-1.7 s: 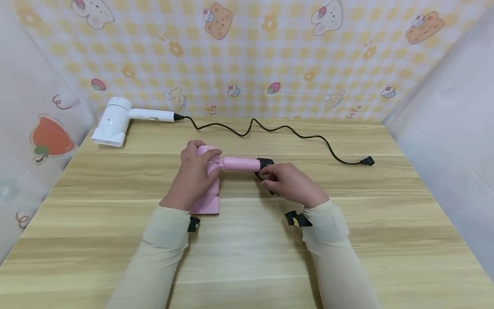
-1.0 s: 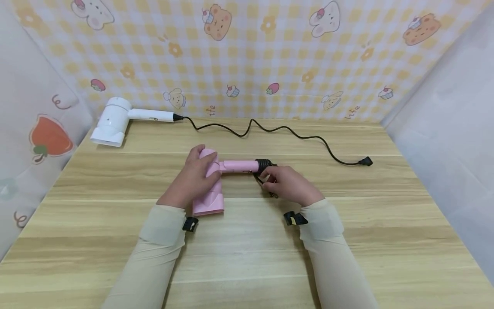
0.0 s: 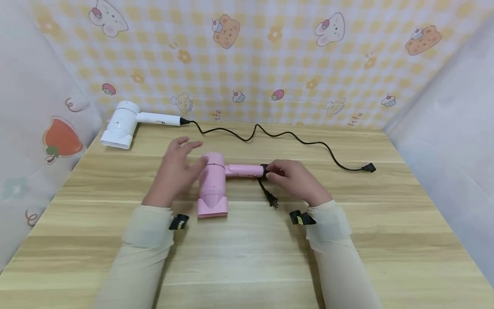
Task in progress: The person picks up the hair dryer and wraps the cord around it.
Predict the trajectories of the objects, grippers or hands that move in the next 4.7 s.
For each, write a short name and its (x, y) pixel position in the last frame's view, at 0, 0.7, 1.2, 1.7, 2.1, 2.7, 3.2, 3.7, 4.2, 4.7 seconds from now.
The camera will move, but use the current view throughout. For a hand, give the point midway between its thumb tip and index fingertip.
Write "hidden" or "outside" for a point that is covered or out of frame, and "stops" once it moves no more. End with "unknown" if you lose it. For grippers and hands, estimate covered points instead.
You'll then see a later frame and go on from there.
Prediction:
white hair dryer with black cord: (134, 118) (135, 119) (144, 120) (176, 129) (186, 137) (190, 139) (185, 121) (195, 131) (204, 144) (206, 144)
left hand: (199, 150) (122, 122) (132, 128) (166, 140) (175, 151) (189, 138) (181, 120) (187, 130) (197, 146) (200, 146)
right hand: (263, 175) (229, 143) (231, 142) (237, 138) (239, 146) (240, 149) (247, 123) (276, 134) (283, 156) (272, 160)

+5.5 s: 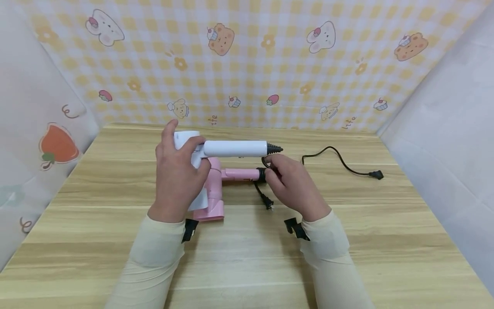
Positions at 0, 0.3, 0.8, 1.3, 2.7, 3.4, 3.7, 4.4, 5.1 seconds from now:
right hand: (265, 170) (261, 166) (263, 165) (272, 161) (276, 160) (261, 167) (258, 172) (262, 177) (269, 161)

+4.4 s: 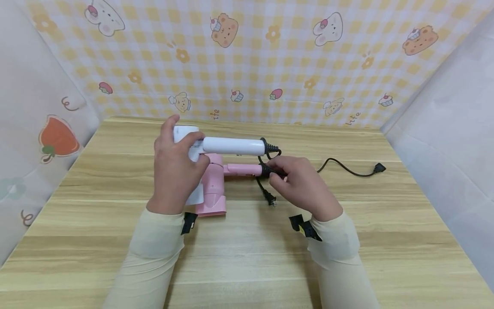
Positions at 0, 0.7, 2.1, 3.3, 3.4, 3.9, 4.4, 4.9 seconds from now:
white hair dryer with black cord: (204, 146) (208, 148) (215, 150) (205, 143) (204, 143) (206, 146) (208, 147) (211, 149)
left hand: (198, 147) (203, 148) (209, 150) (199, 145) (199, 145) (201, 148) stops
right hand: (265, 174) (274, 157) (281, 154) (263, 169) (263, 173) (267, 175) (274, 169) (280, 158)

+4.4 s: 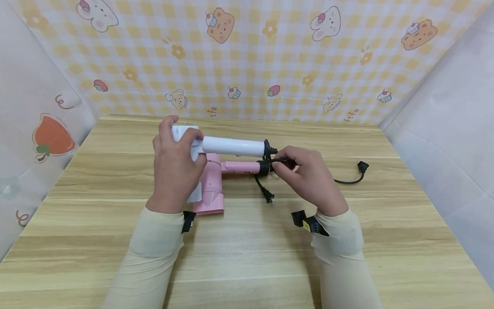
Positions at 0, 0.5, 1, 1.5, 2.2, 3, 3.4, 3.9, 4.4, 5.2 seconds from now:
right hand: (271, 166) (277, 155) (281, 148) (284, 148) (273, 158) (266, 175) (267, 181) (268, 174) (269, 167) (279, 151)

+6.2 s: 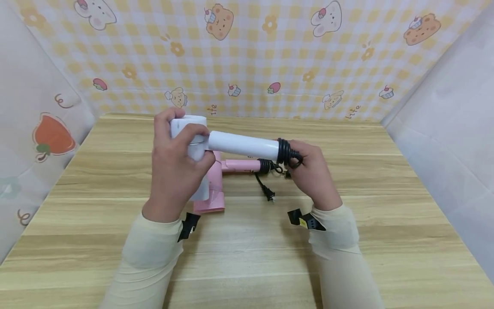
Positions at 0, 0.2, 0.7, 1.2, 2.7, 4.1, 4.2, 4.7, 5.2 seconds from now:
white hair dryer with black cord: (211, 142) (208, 139) (203, 138) (198, 139) (213, 147) (217, 146) (217, 146) (213, 144) (209, 142)
left hand: (204, 144) (202, 143) (198, 140) (193, 139) (206, 146) (213, 145) (213, 145) (210, 144) (205, 142)
right hand: (275, 154) (270, 157) (266, 170) (263, 169) (271, 161) (293, 139) (294, 138) (280, 146) (283, 154)

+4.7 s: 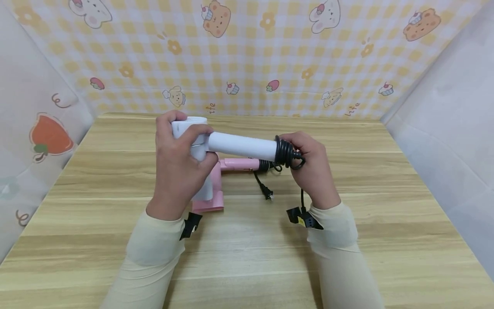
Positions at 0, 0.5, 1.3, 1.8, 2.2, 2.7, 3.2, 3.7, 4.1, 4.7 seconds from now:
white hair dryer with black cord: (211, 142) (206, 141) (201, 141) (203, 142) (204, 143) (205, 143) (210, 145) (215, 147) (215, 148) (221, 149)
left hand: (207, 143) (202, 141) (196, 141) (198, 142) (199, 142) (200, 142) (206, 144) (210, 147) (211, 146) (216, 148)
right hand: (278, 144) (281, 153) (254, 166) (261, 176) (266, 177) (267, 163) (277, 156) (284, 149) (286, 146) (287, 146)

